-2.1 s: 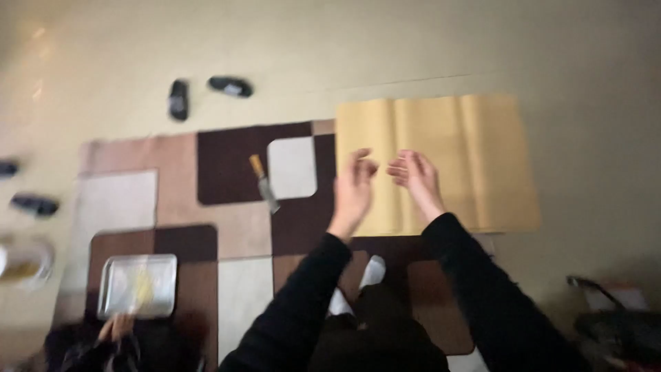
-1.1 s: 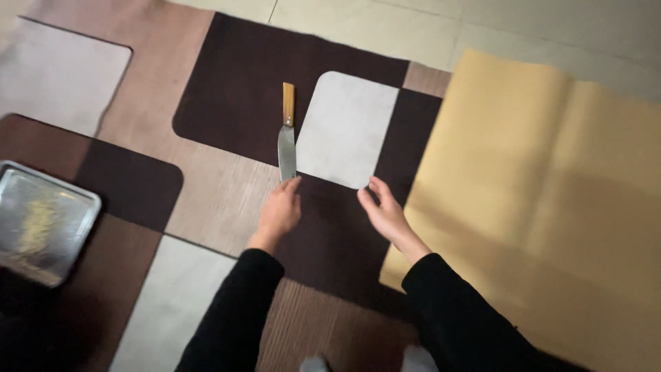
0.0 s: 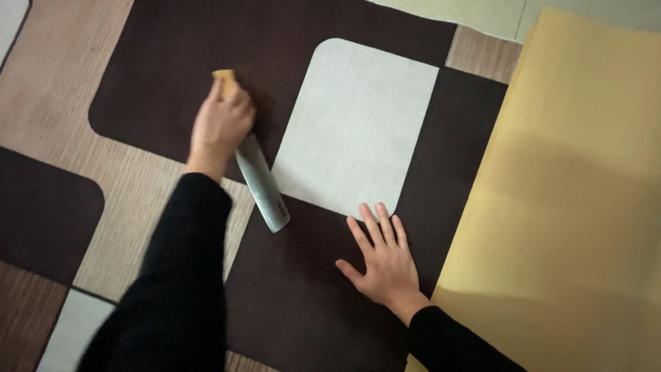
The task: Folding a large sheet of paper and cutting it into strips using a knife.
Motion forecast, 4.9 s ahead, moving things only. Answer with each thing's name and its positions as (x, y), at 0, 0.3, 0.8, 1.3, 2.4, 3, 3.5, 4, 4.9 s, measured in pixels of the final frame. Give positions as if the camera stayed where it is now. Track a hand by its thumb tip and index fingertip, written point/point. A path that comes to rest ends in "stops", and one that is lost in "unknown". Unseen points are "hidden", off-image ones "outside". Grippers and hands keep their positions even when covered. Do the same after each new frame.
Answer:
knife with wooden handle: (251, 157) (225, 185) (239, 268) (232, 303) stops
large yellow paper sheet: (573, 212) (573, 212) (573, 212) (573, 212) (573, 212) (634, 239) (631, 227) (559, 234) (469, 204)
left hand: (250, 116)/(252, 106) (197, 181)/(187, 173) (237, 313)/(220, 301) (292, 261)/(278, 248) (419, 233)/(414, 224) (415, 233)/(410, 234) (413, 240)/(405, 244) (350, 264)/(344, 272) (290, 290)/(287, 293)
right hand: (336, 263)/(349, 217) (348, 250)/(362, 211) (370, 230)/(372, 206) (458, 252)/(472, 228) (498, 287)/(502, 271) (501, 283)/(505, 271) (483, 274)/(493, 247) (422, 268)/(432, 240) (380, 245)/(386, 213)

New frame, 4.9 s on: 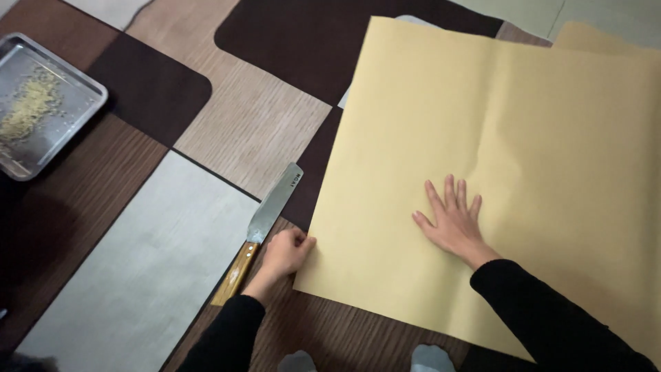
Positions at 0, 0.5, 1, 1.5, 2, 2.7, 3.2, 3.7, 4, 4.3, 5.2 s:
knife with wooden handle: (257, 230) (257, 230) (238, 231) stops
large yellow paper sheet: (522, 186) (487, 171) (487, 171) (492, 167) (477, 169) (477, 179) (472, 192) (473, 200) stops
left hand: (313, 239)/(307, 243) (285, 245)/(273, 245) (245, 255)/(223, 234) (309, 230)/(285, 214) (316, 251)/(314, 211) (326, 259)/(331, 228) (333, 271)/(341, 239) (332, 281)/(339, 246) stops
right hand: (414, 213)/(426, 184) (404, 208)/(416, 179) (380, 234)/(388, 197) (364, 236)/(372, 194) (368, 218)/(371, 195) (355, 212)/(365, 221) (363, 228)/(373, 233) stops

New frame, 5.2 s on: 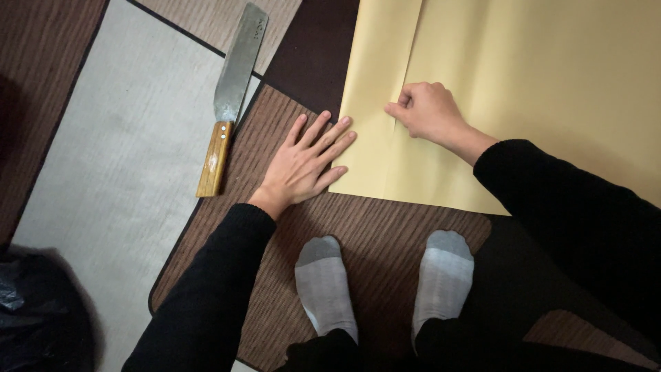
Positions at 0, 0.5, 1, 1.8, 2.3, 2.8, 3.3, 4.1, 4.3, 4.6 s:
large yellow paper sheet: (522, 77) (522, 76) (532, 63) (519, 60) (523, 64) (523, 64) (521, 67) (503, 67) (492, 67) (491, 69)
left hand: (347, 169)/(358, 133) (348, 170)/(357, 133) (342, 177)/(350, 140) (341, 177)/(349, 141) (342, 178)/(350, 141) (340, 159)/(351, 126) (338, 213)/(354, 185) (347, 189)/(329, 171) (366, 209)/(362, 203) (333, 196)/(332, 167)
right hand: (390, 110)/(402, 116) (390, 109)/(402, 116) (390, 109)/(408, 114) (356, 146)/(336, 127) (354, 145)/(338, 125) (356, 124)/(340, 100) (357, 122)/(341, 101) (356, 126)/(339, 102) (363, 124)/(338, 119) (370, 117)/(347, 113)

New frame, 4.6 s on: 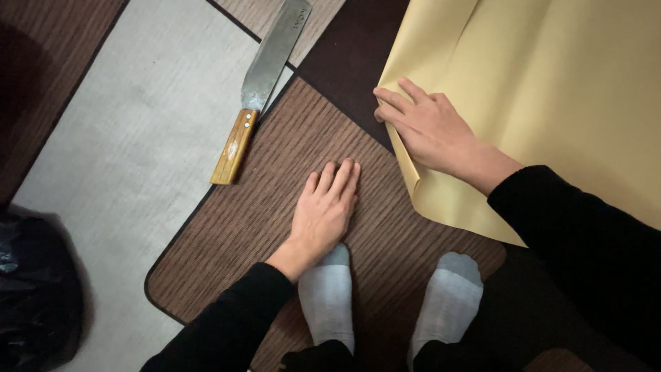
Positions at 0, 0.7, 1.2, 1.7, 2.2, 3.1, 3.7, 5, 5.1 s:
large yellow paper sheet: (537, 91) (543, 90) (540, 88) (542, 87) (542, 87) (546, 85) (542, 84) (549, 82) (549, 84)
left hand: (352, 197)/(356, 168) (352, 193)/(358, 172) (347, 193)/(354, 170) (346, 193)/(350, 159) (341, 186)/(352, 154) (349, 182)/(353, 166) (350, 189)/(353, 164) (346, 159)/(350, 151) (350, 156)/(351, 148)
right hand: (402, 122)/(378, 114) (405, 119)/(389, 114) (404, 120)/(390, 121) (404, 121)/(385, 115) (404, 125)/(389, 122) stops

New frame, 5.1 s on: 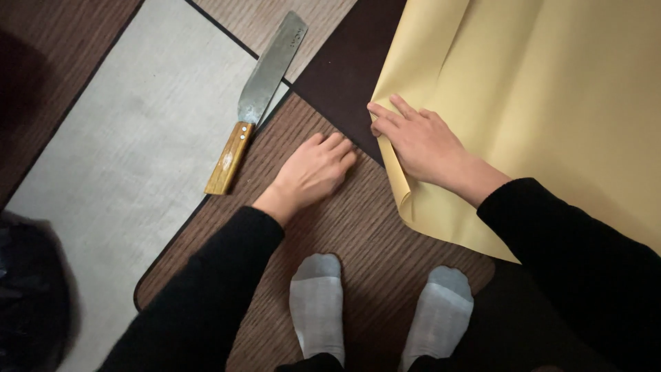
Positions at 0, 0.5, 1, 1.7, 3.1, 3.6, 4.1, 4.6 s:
large yellow paper sheet: (535, 103) (542, 104) (531, 109) (530, 104) (553, 100) (551, 99) (559, 97) (559, 95)
left hand: (344, 168)/(345, 160) (325, 168)/(329, 158) (327, 189)/(339, 166) (318, 174)/(318, 153) (355, 199)/(367, 168) (356, 201)/(369, 169) (356, 203)/(368, 171) (371, 172)/(379, 145)
right hand: (398, 138)/(382, 136) (400, 141)/(382, 137) (394, 143)/(376, 134) (377, 137)/(363, 106) (376, 151)/(366, 121) (371, 167)/(362, 131) (386, 111)/(376, 83) (387, 85)/(382, 57)

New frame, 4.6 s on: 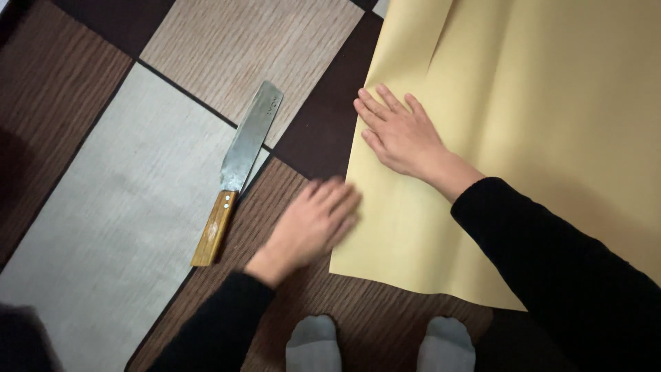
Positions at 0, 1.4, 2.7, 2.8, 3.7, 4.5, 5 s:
large yellow paper sheet: (527, 139) (526, 108) (528, 78) (531, 76) (543, 79) (541, 71) (553, 60)
left hand: (356, 222)/(361, 194) (360, 163)/(369, 128) (370, 139)/(378, 106) stops
right hand: (363, 135)/(356, 108) (369, 111)/(360, 84) (372, 51)/(374, 19) (360, 82)/(367, 48) (373, 4)/outside outside outside

